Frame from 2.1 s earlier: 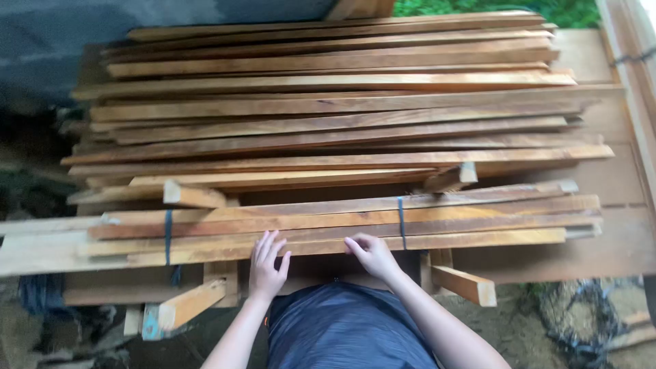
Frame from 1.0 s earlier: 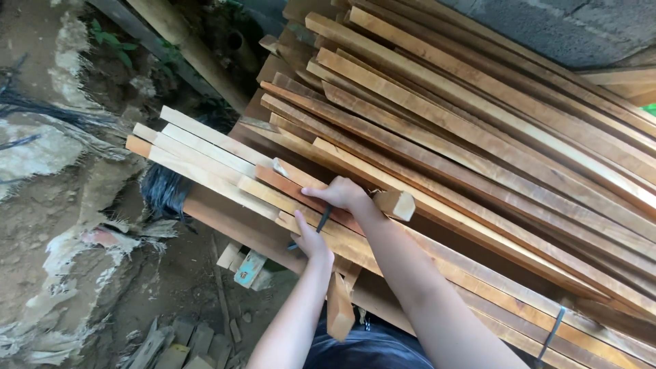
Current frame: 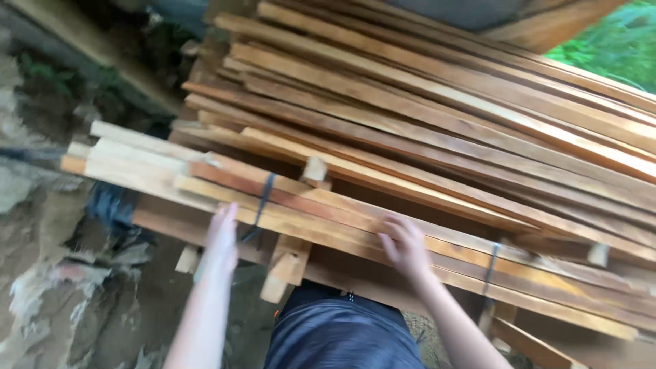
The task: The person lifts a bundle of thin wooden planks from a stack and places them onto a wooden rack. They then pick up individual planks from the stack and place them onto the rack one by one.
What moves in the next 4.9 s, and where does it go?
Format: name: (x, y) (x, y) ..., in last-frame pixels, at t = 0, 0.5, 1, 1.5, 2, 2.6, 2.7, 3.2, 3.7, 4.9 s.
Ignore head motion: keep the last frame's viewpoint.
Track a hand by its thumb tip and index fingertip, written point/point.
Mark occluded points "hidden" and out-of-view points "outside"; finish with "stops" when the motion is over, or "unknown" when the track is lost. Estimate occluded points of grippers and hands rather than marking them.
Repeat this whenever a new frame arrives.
tied bundle of thin wooden planks: (367, 232) (370, 246) (376, 250) (375, 260) (369, 265) (367, 270) (368, 269) (372, 275) (374, 281) (381, 285)
left hand: (233, 197)/(221, 205) (417, 261)/(402, 225) (418, 265)/(396, 228) (401, 284)/(401, 245) (377, 284)/(389, 256) (375, 284)/(383, 254) (375, 285)/(384, 255) (380, 286)/(384, 255) (382, 293)/(387, 261) (534, 287)/(502, 277)
right hand: (382, 235)/(381, 225) (433, 264)/(448, 245) (443, 272)/(456, 250) (441, 301)/(469, 268) (439, 311)/(463, 281) (439, 311)/(459, 285) (439, 311)/(459, 283) (442, 314)/(461, 287) (442, 324)/(461, 291) (537, 344)/(506, 321)

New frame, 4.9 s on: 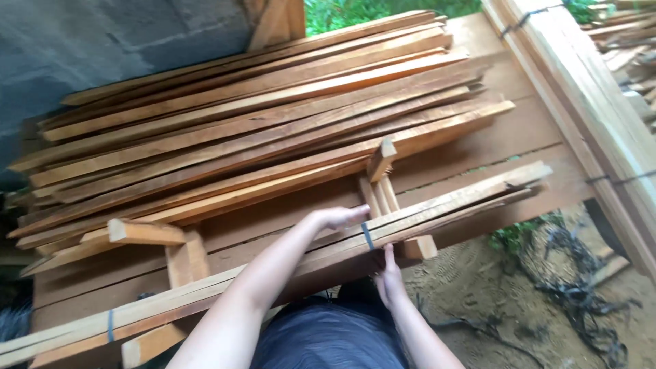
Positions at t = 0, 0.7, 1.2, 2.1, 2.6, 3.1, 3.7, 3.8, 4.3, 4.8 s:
tied bundle of thin wooden planks: (246, 284) (249, 281) (245, 284) (238, 292) (223, 279) (207, 287) (238, 280) (238, 280) (243, 283) (260, 277)
left hand: (366, 208)/(363, 214) (384, 226)/(368, 234) (349, 249)/(347, 227) (256, 306)/(249, 269) outside (57, 335)/(87, 322) (186, 349)/(194, 355) (209, 344)/(214, 349) (268, 290)/(261, 255) (273, 288)/(267, 253)
right hand: (392, 249)/(373, 246) (399, 219)/(377, 227) (355, 257)/(356, 266) (259, 290)/(271, 268) (119, 289)/(132, 284) (46, 316)/(91, 313) (198, 255)/(221, 251) (245, 247)/(267, 245) (264, 254)/(288, 251) (272, 248)/(294, 257)

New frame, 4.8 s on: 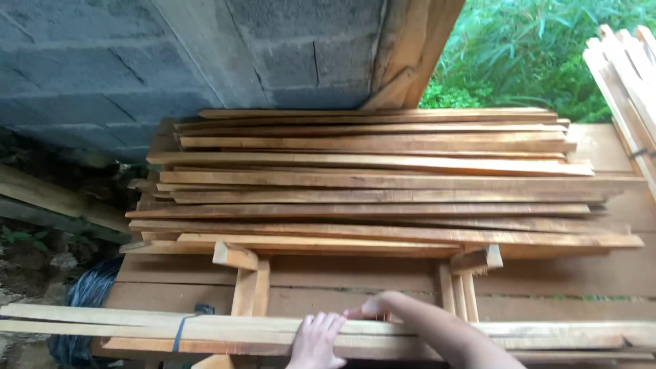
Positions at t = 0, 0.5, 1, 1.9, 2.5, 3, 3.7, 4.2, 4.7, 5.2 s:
tied bundle of thin wooden planks: (323, 334) (317, 329) (316, 320) (317, 317) (317, 309) (318, 304) (330, 311) (330, 311) (335, 313) (322, 313)
left hand: (340, 357)/(342, 317) (338, 354)/(342, 320) (341, 352)/(343, 321) (273, 341)/(281, 347) (264, 312)/(283, 315) (285, 309)/(289, 314) (375, 344)/(364, 297) (419, 286)/(411, 267) (453, 291)/(415, 294) (446, 294)/(410, 289)
right hand: (345, 310)/(359, 322) (341, 301)/(358, 318) (340, 300)/(364, 299) (330, 293)/(355, 296) (330, 293)/(364, 291) (345, 273)/(350, 272) (395, 314)/(410, 289) (434, 316)/(426, 337) (486, 317)/(453, 317) (495, 317)/(461, 323)

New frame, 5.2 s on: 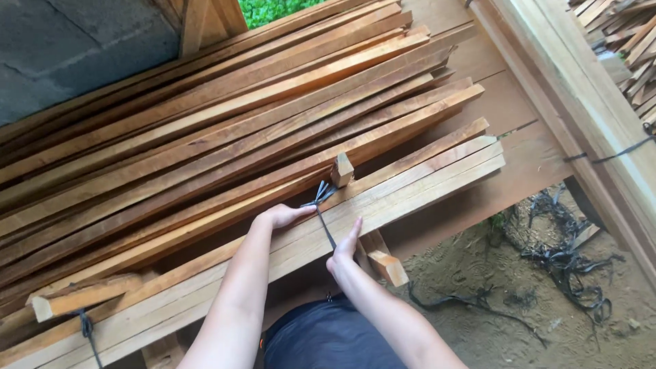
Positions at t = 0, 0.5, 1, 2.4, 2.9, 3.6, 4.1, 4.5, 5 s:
tied bundle of thin wooden planks: (220, 285) (223, 280) (223, 280) (164, 307) (141, 310) (188, 298) (210, 296) (210, 292) (219, 290)
left hand: (318, 211)/(298, 219) (289, 242)/(272, 222) (228, 282)/(204, 267) outside outside/(63, 365) outside (165, 330)/(191, 318) (166, 330)/(190, 323) (171, 331)/(196, 315)
right hand: (362, 210)/(351, 226) (322, 233)/(323, 247) (211, 269)/(218, 252) (38, 358)/(91, 323) outside/(75, 326) (182, 290)/(179, 282) (243, 261)/(273, 236) stops

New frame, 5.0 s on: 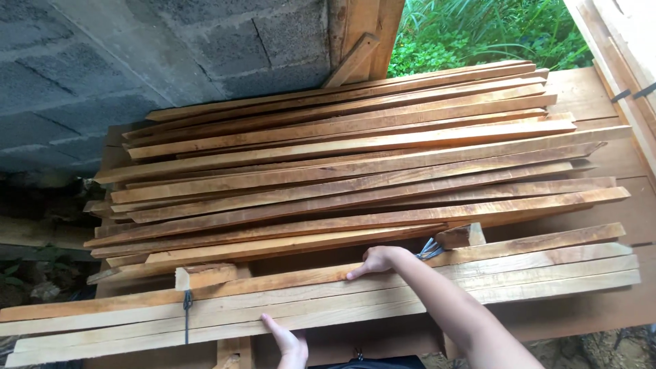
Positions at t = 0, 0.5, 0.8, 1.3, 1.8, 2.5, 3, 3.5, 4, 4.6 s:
tied bundle of thin wooden planks: (316, 299) (309, 305) (327, 301) (469, 333) outside outside outside outside outside outside
left hand: (260, 320)/(274, 312) (257, 322)/(277, 311) (271, 328)/(294, 314) (401, 354)/(408, 335) outside outside outside outside/(653, 182) outside/(646, 186) outside/(637, 221)
right hand: (348, 280)/(366, 267) (350, 279)/(369, 260) (376, 276)/(396, 258) (579, 320)/(566, 282) outside outside outside outside outside outside

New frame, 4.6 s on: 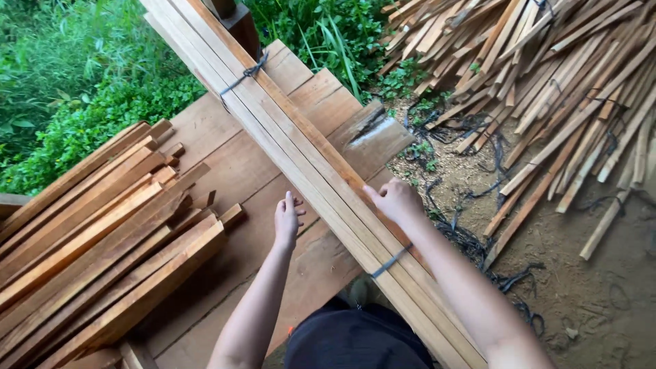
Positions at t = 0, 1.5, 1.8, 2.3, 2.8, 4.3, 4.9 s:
tied bundle of thin wooden planks: (316, 169) (317, 171) (307, 164) (311, 156) (311, 168) stops
left hand: (288, 192)/(295, 200) (406, 299)/(391, 291) (406, 296)/(393, 287) (395, 286)/(392, 273) (395, 299)/(367, 285) outside outside
right hand: (367, 191)/(381, 199) (446, 294)/(446, 278) (446, 297)/(447, 276) (449, 290)/(447, 270) (442, 294)/(451, 266) outside outside

